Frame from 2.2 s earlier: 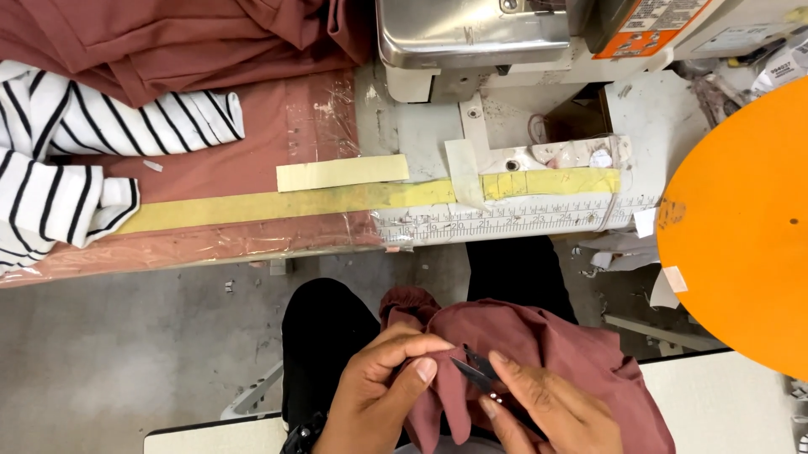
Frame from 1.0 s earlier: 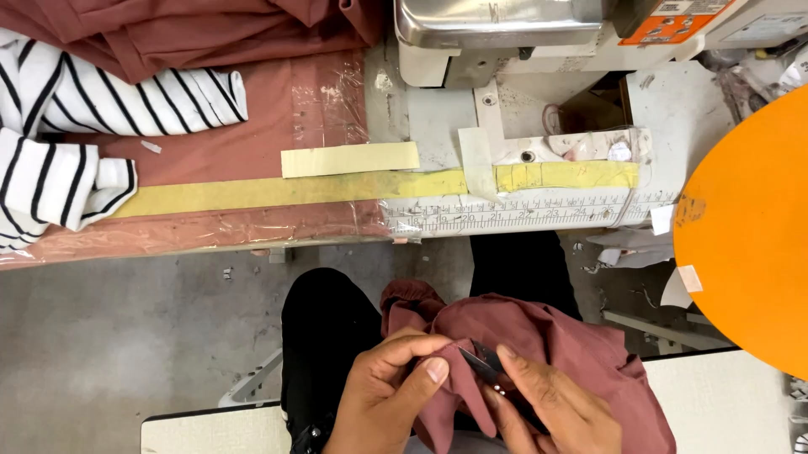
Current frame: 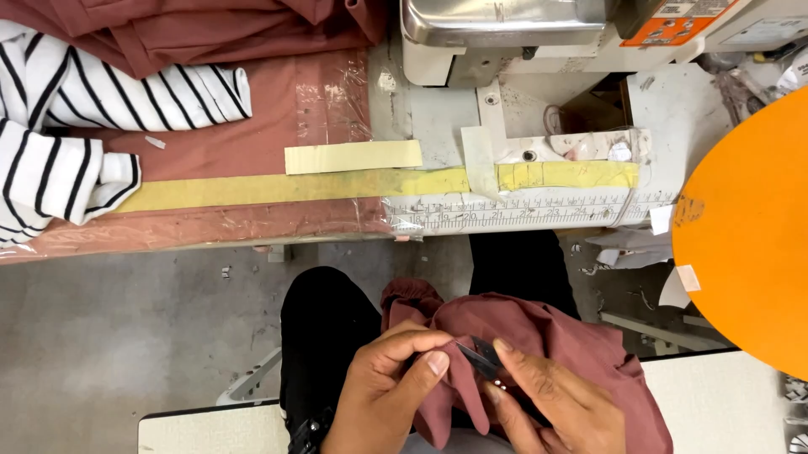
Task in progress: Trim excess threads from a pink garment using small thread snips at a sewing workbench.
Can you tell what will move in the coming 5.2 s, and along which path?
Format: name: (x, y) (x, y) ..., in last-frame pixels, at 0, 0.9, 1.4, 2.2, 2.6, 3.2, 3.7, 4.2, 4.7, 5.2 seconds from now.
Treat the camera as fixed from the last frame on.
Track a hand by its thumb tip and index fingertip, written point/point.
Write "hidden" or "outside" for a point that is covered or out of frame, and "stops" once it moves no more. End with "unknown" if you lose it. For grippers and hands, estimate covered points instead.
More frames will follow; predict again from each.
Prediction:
pink garment: (518, 351) (520, 351) (469, 370) (470, 373) (475, 368) stops
small black thread snips: (496, 373) (485, 371) (510, 346) (545, 321) (546, 312) (497, 359) (497, 363) (499, 360) (497, 361) (482, 355)
left hand: (442, 361)/(457, 349) (443, 363)/(456, 351) (435, 368)/(445, 353) (410, 375)/(415, 359) (424, 358)/(435, 350) (428, 352)/(439, 346) (431, 358)/(444, 348) (430, 351)/(441, 343) (432, 352)/(442, 350) (440, 356)/(447, 349)
right hand: (490, 398)/(499, 349) (494, 395)/(491, 357) (488, 368)/(478, 306) (503, 332)/(499, 321) (508, 327)/(508, 298) (492, 378)/(500, 329) (488, 380)/(500, 336) (492, 380)/(504, 329) (490, 378)/(502, 331) (487, 376)/(491, 342)

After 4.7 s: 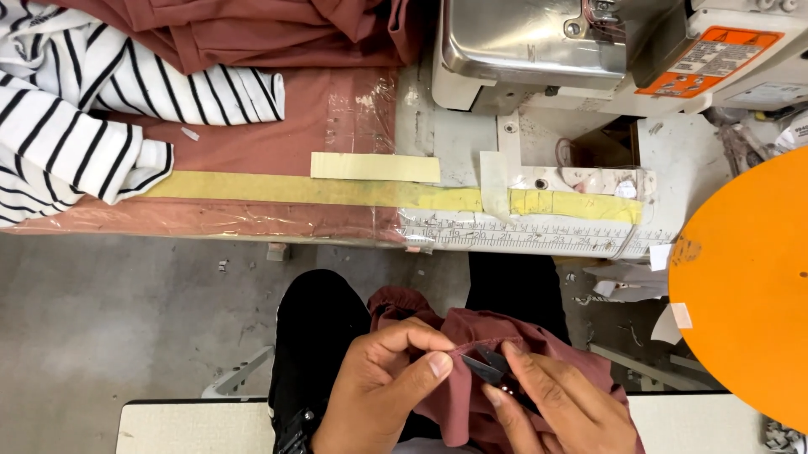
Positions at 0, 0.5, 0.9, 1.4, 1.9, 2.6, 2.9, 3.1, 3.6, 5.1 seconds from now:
pink garment: (477, 381) (477, 381) (479, 383) (478, 384) (491, 384) (487, 382) (491, 389) (491, 394) (485, 401) (491, 354)
small black thread snips: (502, 378) (488, 372) (499, 378) (498, 379) (563, 354) (546, 338) (539, 352) (522, 343) (510, 352) (503, 388)
left hand: (441, 364)/(451, 362) (448, 368)/(455, 362) (441, 365)/(451, 358) (446, 370)/(454, 361) (435, 354)/(448, 353) (446, 356)/(440, 374) (456, 377)/(460, 370) (459, 380)/(456, 376) (463, 381)/(464, 380) (463, 386)/(466, 373)
right hand: (494, 395)/(510, 349) (490, 393)/(499, 359) (492, 394)/(509, 355) (491, 390)/(507, 354) (524, 359)/(505, 314) (512, 354)/(512, 369) (503, 364)/(483, 345) (485, 358)/(493, 366) (489, 371)/(476, 331) (502, 406)/(512, 367)

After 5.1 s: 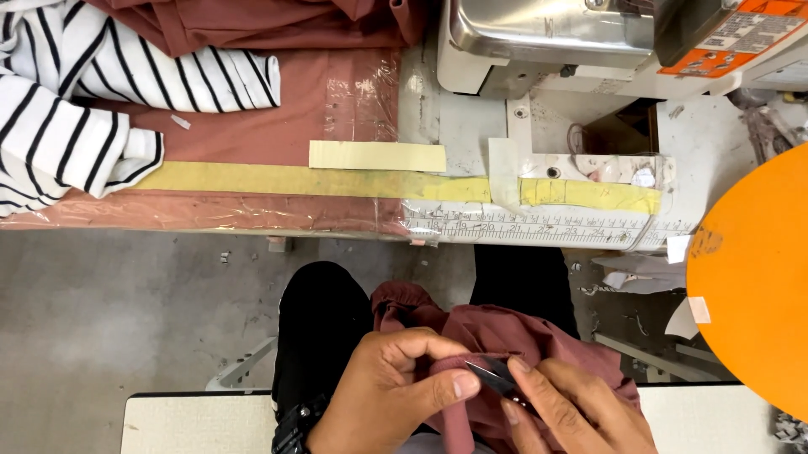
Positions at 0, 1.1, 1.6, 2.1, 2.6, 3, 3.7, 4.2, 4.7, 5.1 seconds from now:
pink garment: (495, 353) (495, 349) (492, 347) (491, 348) (486, 380) stops
small black thread snips: (508, 387) (512, 384) (511, 379) (510, 373) (518, 377) (515, 378) (517, 371) (527, 371) (520, 376) (520, 372)
left hand: (467, 386)/(470, 372) (470, 383)/(474, 365) (467, 381)/(475, 362) (470, 377)/(479, 360) (469, 377)/(477, 358) (469, 376)/(475, 359) (467, 372)/(480, 356) (465, 360)/(478, 353) (461, 369)/(469, 347) (465, 369)/(474, 351)
right hand: (507, 405)/(517, 366) (508, 413)/(521, 361) (503, 407)/(505, 356) (504, 404)/(503, 350) (511, 409)/(518, 355) (509, 406)/(522, 355) (510, 398)/(503, 348) (519, 398)/(521, 347) (511, 406)/(523, 353) (510, 402)/(528, 351)

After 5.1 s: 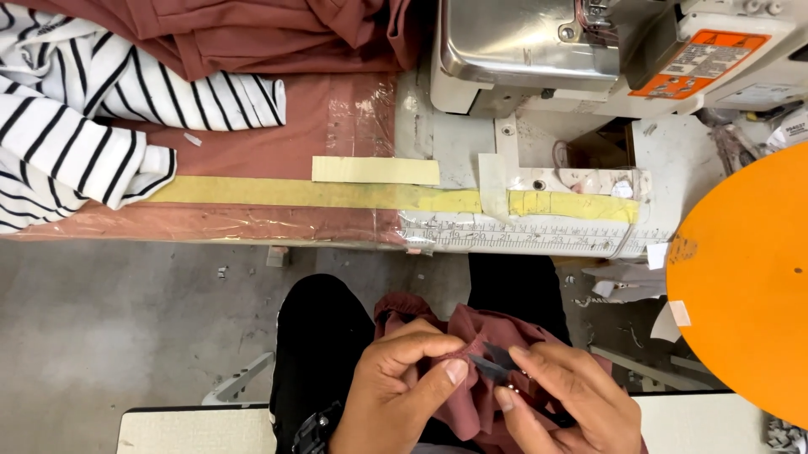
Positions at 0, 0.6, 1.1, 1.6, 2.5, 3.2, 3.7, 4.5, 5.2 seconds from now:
pink garment: (480, 383) (476, 384) (477, 384) (478, 386) (498, 375) (530, 370) (505, 394) (483, 388) (485, 388)
small black thread snips: (511, 375) (508, 370) (511, 372) (508, 371) (569, 374) (577, 420) (583, 368) (521, 330) (559, 333)
left hand: (459, 371)/(467, 354) (454, 366)/(466, 355) (456, 366)/(467, 354) (462, 372)/(474, 355) (484, 371)/(486, 353) (537, 383)/(543, 360) (492, 345)/(486, 324) (405, 371)/(419, 364) (441, 377)/(446, 374)
right hand: (502, 404)/(519, 353) (498, 395)/(502, 348) (502, 399)/(513, 351) (501, 397)/(501, 349) (511, 399)/(522, 355) (548, 423)/(549, 428) (548, 375)/(534, 375) (487, 345)/(476, 333) (514, 354)/(510, 361)

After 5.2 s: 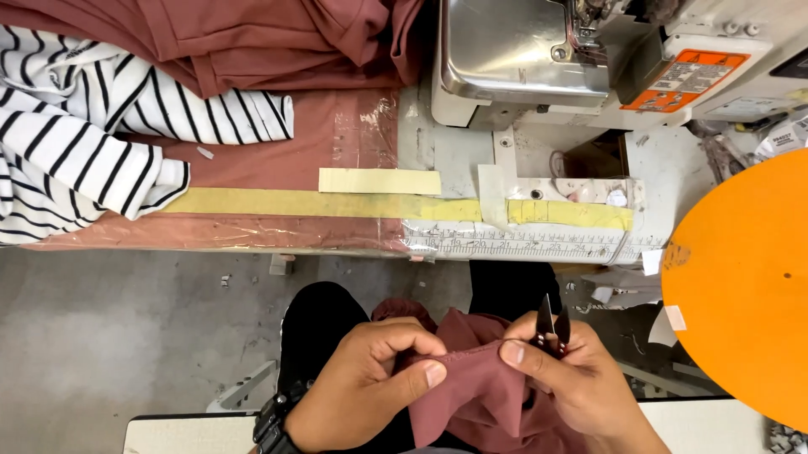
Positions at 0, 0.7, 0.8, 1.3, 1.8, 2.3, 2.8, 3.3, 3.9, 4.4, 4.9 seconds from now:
small black thread snips: (552, 333) (507, 372) (507, 372) (505, 370) (502, 367) (493, 363) (499, 366) (513, 368) (508, 370) (500, 365) (498, 357)
left hand: (437, 373)/(442, 370) (455, 362)/(465, 362) (455, 365)/(464, 361) (452, 365)/(464, 361) (456, 367)/(463, 361) (458, 363)/(469, 361) (455, 365)/(465, 360) (451, 362)/(462, 357) (454, 362)/(461, 353) (453, 357)/(467, 354) (462, 364)/(473, 349)
right hand: (509, 353)/(505, 360) (497, 392)/(504, 342) (496, 389)/(504, 341) (496, 389)/(501, 342) (488, 386)/(497, 339) (489, 393)/(479, 344) (488, 393)/(481, 343) (496, 390)/(495, 336) (491, 388)/(501, 339) (488, 392)/(483, 341) (487, 388)/(484, 339)

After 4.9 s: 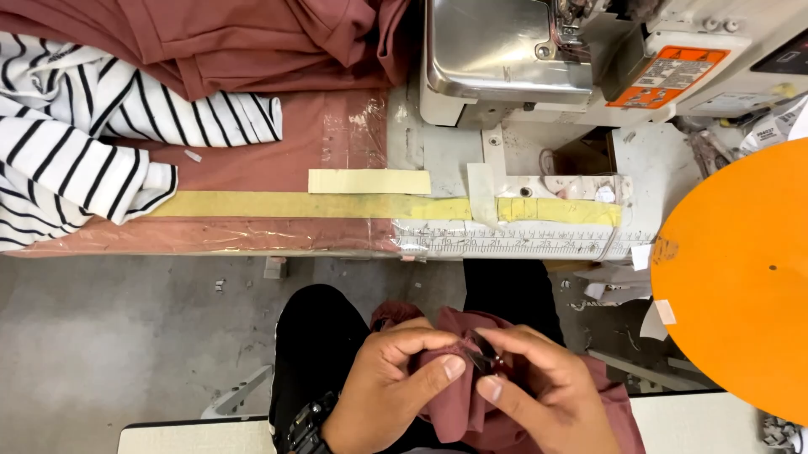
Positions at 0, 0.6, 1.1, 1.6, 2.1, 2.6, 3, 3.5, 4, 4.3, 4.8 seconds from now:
pink garment: (467, 381) (481, 381) (482, 387) (491, 392) (530, 374) (536, 387) (481, 388) (488, 418) (486, 425) (474, 401) (472, 404)
small black thread snips: (492, 359) (545, 340) (518, 380) (518, 378) (480, 418) (486, 349) (490, 304) (444, 359) (454, 372) (485, 338) (490, 329)
left hand: (456, 368)/(467, 353) (457, 366)/(465, 354) (468, 371)/(472, 362) (479, 380)/(487, 355) (473, 365)/(478, 340) (461, 345)/(459, 327) (398, 382)/(403, 372) (392, 380)/(400, 373) (411, 390)/(399, 365) (405, 395)/(396, 356) (425, 401)/(413, 354)
right hand: (482, 391)/(478, 342) (525, 368)/(500, 328) (517, 398)/(494, 363) (507, 396)/(501, 387) (468, 441)/(462, 425) outside/(446, 453) (477, 309)/(486, 305) (410, 384)/(414, 369) (417, 388)/(419, 377) (445, 336)/(478, 356) (451, 322)/(480, 351)

